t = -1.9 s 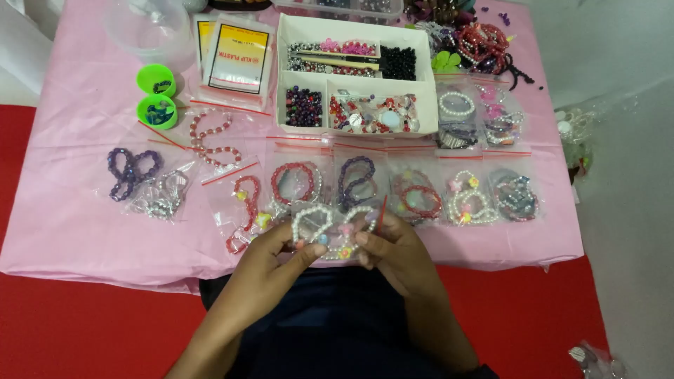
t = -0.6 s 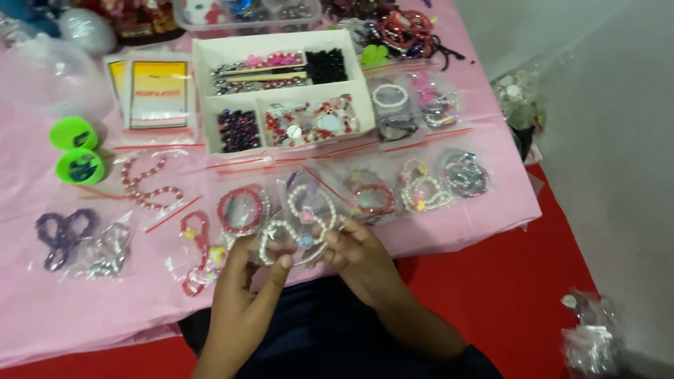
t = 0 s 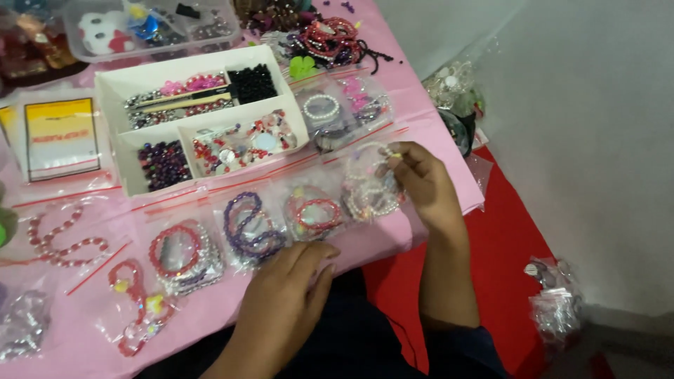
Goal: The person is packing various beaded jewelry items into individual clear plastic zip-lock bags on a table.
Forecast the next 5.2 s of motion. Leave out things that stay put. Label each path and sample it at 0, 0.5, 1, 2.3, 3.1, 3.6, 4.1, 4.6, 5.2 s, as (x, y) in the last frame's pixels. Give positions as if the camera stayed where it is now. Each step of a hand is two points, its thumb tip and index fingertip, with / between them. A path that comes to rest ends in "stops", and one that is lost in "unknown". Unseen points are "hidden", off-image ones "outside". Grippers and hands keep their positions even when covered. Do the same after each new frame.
zip bag with white pearl necklace and pastel charms: (369, 179) (361, 179) (357, 187) (356, 197) stops
zip bag with red bead necklace and yellow charms: (128, 302) (128, 302) (128, 302) (109, 315) (213, 327) (221, 364) (207, 375) outside (215, 345)
left hand: (331, 270)/(336, 253) (365, 246)/(366, 203) (356, 243)/(369, 207) (40, 365)/(48, 376) (146, 351)/(163, 331) (218, 378)/(216, 368) (200, 371)/(200, 374) outside (176, 348)/(179, 340)
right hand: (392, 159)/(386, 151) (371, 168)/(381, 157) (383, 179)/(383, 159) (201, 355)/(183, 333) (255, 320)/(251, 319) (218, 377)/(215, 373) (208, 373)/(205, 373) (208, 378)/(217, 373) (244, 334)/(246, 286)

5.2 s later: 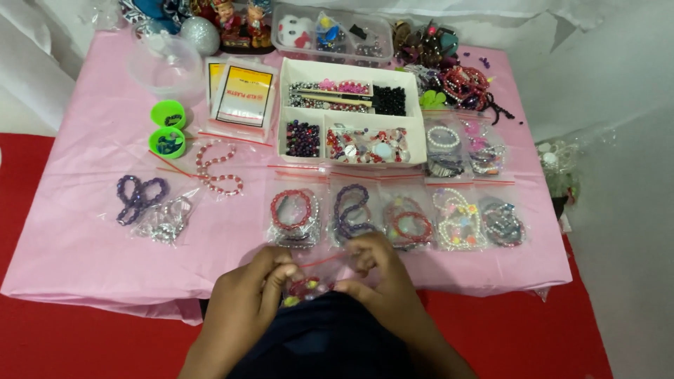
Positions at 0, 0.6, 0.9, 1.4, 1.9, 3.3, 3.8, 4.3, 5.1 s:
zip bag with red bead necklace and yellow charms: (316, 280) (339, 244) (462, 210) (466, 210) (459, 210) stops
clear zip bag with red seal: (166, 218) (166, 218) (166, 218) (166, 218) (166, 218) (166, 218) (172, 214) (178, 210) (302, 243)
silver bead necklace with clear discs: (167, 222) (167, 222) (167, 222) (167, 222) (167, 222) (167, 222) (166, 225) (164, 228) (309, 267)
left hand: (290, 269)/(288, 265) (281, 223)/(278, 220) (293, 229)/(289, 222) (291, 232)/(290, 226) (291, 231)/(289, 223) (281, 241)/(279, 218) (168, 209)/(154, 192) (166, 227)/(165, 220) (282, 246)/(293, 242)
right hand: (336, 284)/(347, 248) (376, 253)/(376, 257) (493, 218)/(494, 216) (504, 219)/(507, 206) (491, 222)/(477, 204) (411, 240)/(415, 215) (385, 262)/(379, 251) (364, 262)/(357, 256) (320, 276)/(313, 257)

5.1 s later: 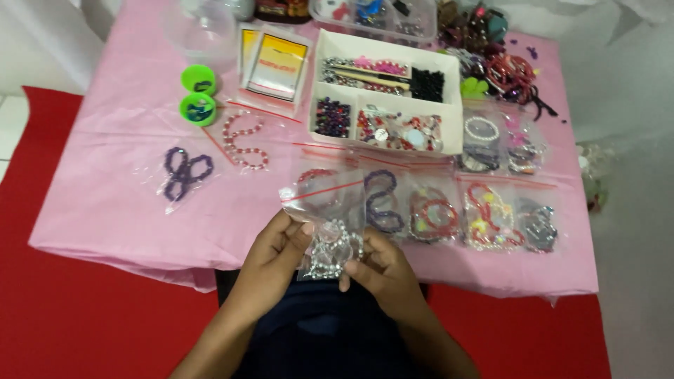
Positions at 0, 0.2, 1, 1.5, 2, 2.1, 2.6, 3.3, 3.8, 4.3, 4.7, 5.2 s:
clear zip bag with red seal: (326, 226) (345, 213) (347, 241) (335, 253) (357, 266) (362, 270) (361, 259) (377, 229) (369, 238) (354, 207) (315, 201) (304, 194)
silver bead necklace with clear discs: (331, 251) (350, 238) (332, 255) (314, 247) (333, 251) (337, 251) (357, 255) (356, 225) (346, 232) (453, 173) (460, 160) (445, 153)
left hand: (310, 227)/(320, 224) (335, 249)/(329, 207) (323, 248)/(331, 222) (312, 233)/(317, 205) (359, 257)/(350, 274) (355, 254)/(347, 270) (342, 270)/(325, 280) (313, 228)/(314, 194) (325, 236)/(317, 231) (304, 202)/(318, 188) (281, 193)/(286, 187) (274, 175)/(263, 147)
right hand: (344, 262)/(338, 242) (362, 250)/(368, 245) (391, 245)/(380, 207) (378, 258)/(390, 266) (348, 281)/(369, 285) (359, 270)/(379, 278) (380, 244)/(391, 267) (406, 237)/(387, 212) (378, 250)/(379, 238) (483, 149)/(477, 148) (548, 119)/(526, 114) (500, 119)/(484, 114)

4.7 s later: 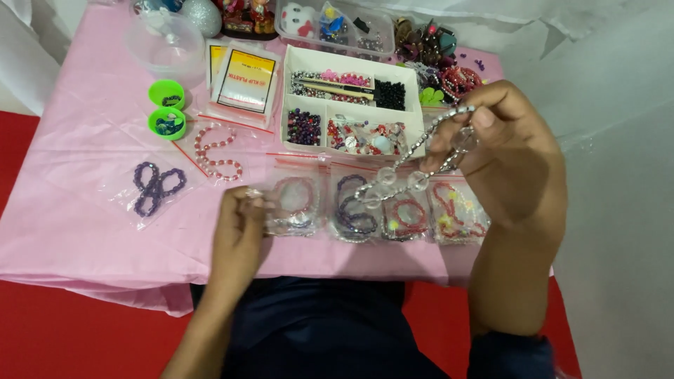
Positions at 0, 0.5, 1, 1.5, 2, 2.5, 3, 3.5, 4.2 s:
clear zip bag with red seal: (290, 207) (277, 201) stops
silver bead necklace with clear discs: (416, 158) (404, 153) (385, 159) (378, 174) (371, 204) (376, 191) (379, 206) (370, 227) (385, 246)
left hand: (255, 202)/(260, 196) (247, 186)/(235, 159) (312, 189)/(306, 155) (351, 195)/(361, 192) (353, 204)/(371, 194) (371, 207)/(367, 205) (370, 215)/(368, 227) (367, 233)/(360, 239) (378, 250)/(375, 247)
right hand: (479, 118)/(464, 115) (444, 121)/(432, 117) (409, 136)/(397, 139) (408, 162)/(395, 165) (407, 167)/(397, 171) (393, 166)/(387, 175) (398, 177)/(391, 180) (387, 220)/(377, 196) (391, 253)/(395, 244)

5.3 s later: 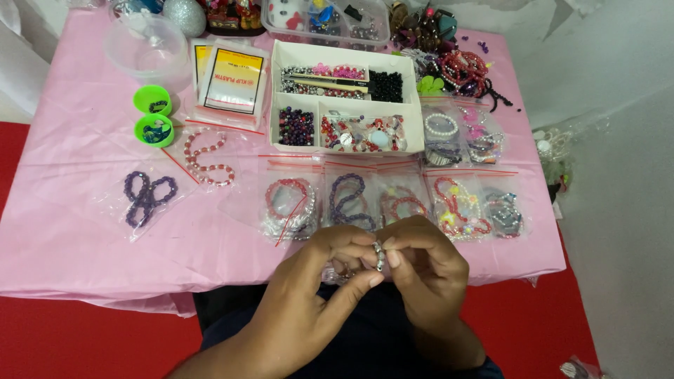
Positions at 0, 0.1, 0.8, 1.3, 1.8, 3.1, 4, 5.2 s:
silver bead necklace with clear discs: (374, 259) (372, 257) (368, 258) (361, 250) (341, 242) (338, 241) stops
left hand: (376, 279)/(365, 237) (373, 278)/(364, 234) (362, 261)/(365, 239) (351, 250)/(358, 247) (345, 238)/(333, 212) (345, 218)/(346, 215) (345, 222)/(345, 212) (339, 219)/(339, 217)
right hand: (391, 249)/(387, 248) (388, 249)/(385, 247) (384, 252)/(380, 250) (380, 250)/(375, 249) (360, 234)/(355, 228) (357, 221)/(354, 218) (353, 218)/(350, 217) (352, 217)/(349, 215)

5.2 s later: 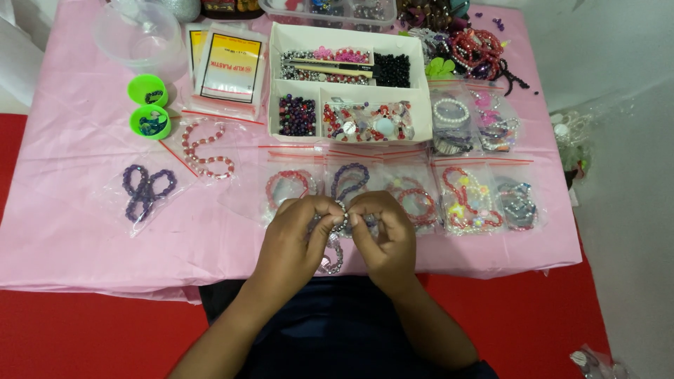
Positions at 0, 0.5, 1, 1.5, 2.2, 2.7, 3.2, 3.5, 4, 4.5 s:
left hand: (339, 214)/(339, 213) (340, 214)/(336, 209) (334, 212)/(329, 216) (329, 209)/(324, 212) (332, 211)/(329, 213) stops

